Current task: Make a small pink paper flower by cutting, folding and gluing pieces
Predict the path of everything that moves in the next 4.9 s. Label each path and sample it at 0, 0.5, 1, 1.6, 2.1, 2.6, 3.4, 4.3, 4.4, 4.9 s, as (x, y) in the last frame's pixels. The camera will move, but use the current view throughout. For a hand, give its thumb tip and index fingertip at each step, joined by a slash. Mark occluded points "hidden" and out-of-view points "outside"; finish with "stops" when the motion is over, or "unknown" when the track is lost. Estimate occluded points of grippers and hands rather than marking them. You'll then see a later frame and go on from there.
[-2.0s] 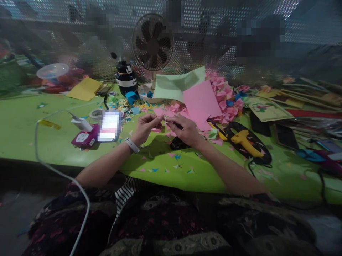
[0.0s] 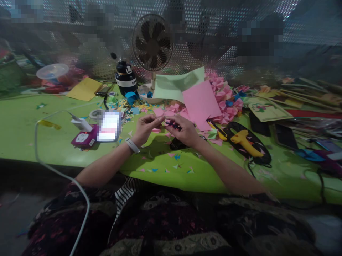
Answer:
small pink paper flower piece: (164, 119) (165, 120) (164, 120) (165, 120) (165, 120) (159, 114) (154, 113) (165, 125) stops
left hand: (164, 119)/(160, 122) (164, 120)/(162, 121) (164, 119)/(162, 120) (164, 120)/(162, 120) (165, 121)/(161, 122) (159, 114)/(155, 118) (155, 110)/(152, 114) (166, 130)/(166, 129) stops
right hand: (166, 126)/(162, 121) (167, 125)/(163, 124) (168, 124)/(164, 123) (167, 125)/(164, 124) (167, 124)/(164, 124) (169, 123)/(167, 123) (174, 128)/(171, 127) (170, 128)/(163, 125) (169, 129)/(163, 126) (169, 129)/(165, 128)

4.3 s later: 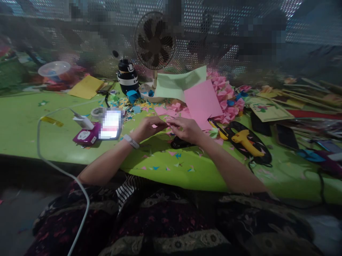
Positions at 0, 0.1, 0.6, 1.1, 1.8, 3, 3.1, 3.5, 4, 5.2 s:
small pink paper flower piece: (167, 124) (167, 124) (167, 125) (167, 124) (167, 123) (168, 123) (168, 122) (166, 122) (165, 120) (162, 116)
left hand: (168, 129)/(167, 127) (168, 129)/(168, 127) (168, 130)/(167, 128) (167, 130)/(168, 125) (165, 129)/(165, 129) (166, 127)/(168, 122) (166, 127)/(167, 125) (166, 125)/(165, 126) (165, 124)/(164, 125) (164, 120)/(161, 120)
right hand: (171, 127)/(164, 123) (171, 127)/(165, 124) (171, 127)/(166, 127) (170, 127)/(166, 127) (174, 124)/(170, 122) (174, 124)/(174, 125) (173, 124)/(173, 125) (191, 119)/(189, 119) (241, 145)/(250, 146) unknown

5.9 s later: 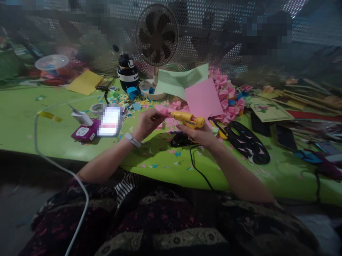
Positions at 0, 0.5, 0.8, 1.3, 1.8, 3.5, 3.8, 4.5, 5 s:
yellow hot glue gun: (187, 119) (188, 120) (188, 121) (188, 121) (187, 122) (199, 118) (209, 122) (239, 138) (240, 141)
small pink paper flower piece: (164, 112) (165, 113) (166, 113) (166, 113) (166, 113) (163, 112) (163, 111) (159, 108) (159, 107)
left hand: (167, 118)/(163, 118) (167, 119)/(163, 120) (167, 119)/(164, 120) (168, 119)/(164, 120) (168, 120)/(164, 120) (165, 116)/(159, 117) (166, 115)/(159, 116) (161, 110)/(156, 111) (161, 109)/(156, 111)
right hand: (175, 125)/(174, 120) (176, 125)/(176, 121) (175, 126)/(177, 124) (176, 126)/(178, 126) (176, 127)/(179, 128) (183, 123)/(184, 120) (202, 131)/(210, 129) (235, 145)/(241, 140) (179, 131)/(179, 133)

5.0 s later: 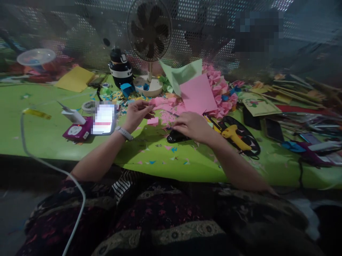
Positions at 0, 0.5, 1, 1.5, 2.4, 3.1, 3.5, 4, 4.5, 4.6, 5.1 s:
small pink paper flower piece: (154, 103) (154, 105) (157, 108) (158, 106) (158, 105) (160, 103) (160, 105) (162, 104) (161, 106) stops
left hand: (156, 105)/(151, 107) (157, 106)/(151, 109) (157, 109)/(154, 110) (157, 109)/(157, 109) (158, 111)/(156, 108) (159, 111)/(154, 107) (160, 113)/(155, 109) (161, 114)/(156, 110) (161, 114)/(156, 112) stops
right hand: (175, 127)/(175, 129) (164, 130)/(162, 131) (159, 112)/(160, 115) (161, 107)/(161, 107) (161, 107)/(161, 108) (162, 108)/(161, 104) (160, 111)/(161, 107) (162, 110)/(162, 110) (165, 103)/(165, 104) stops

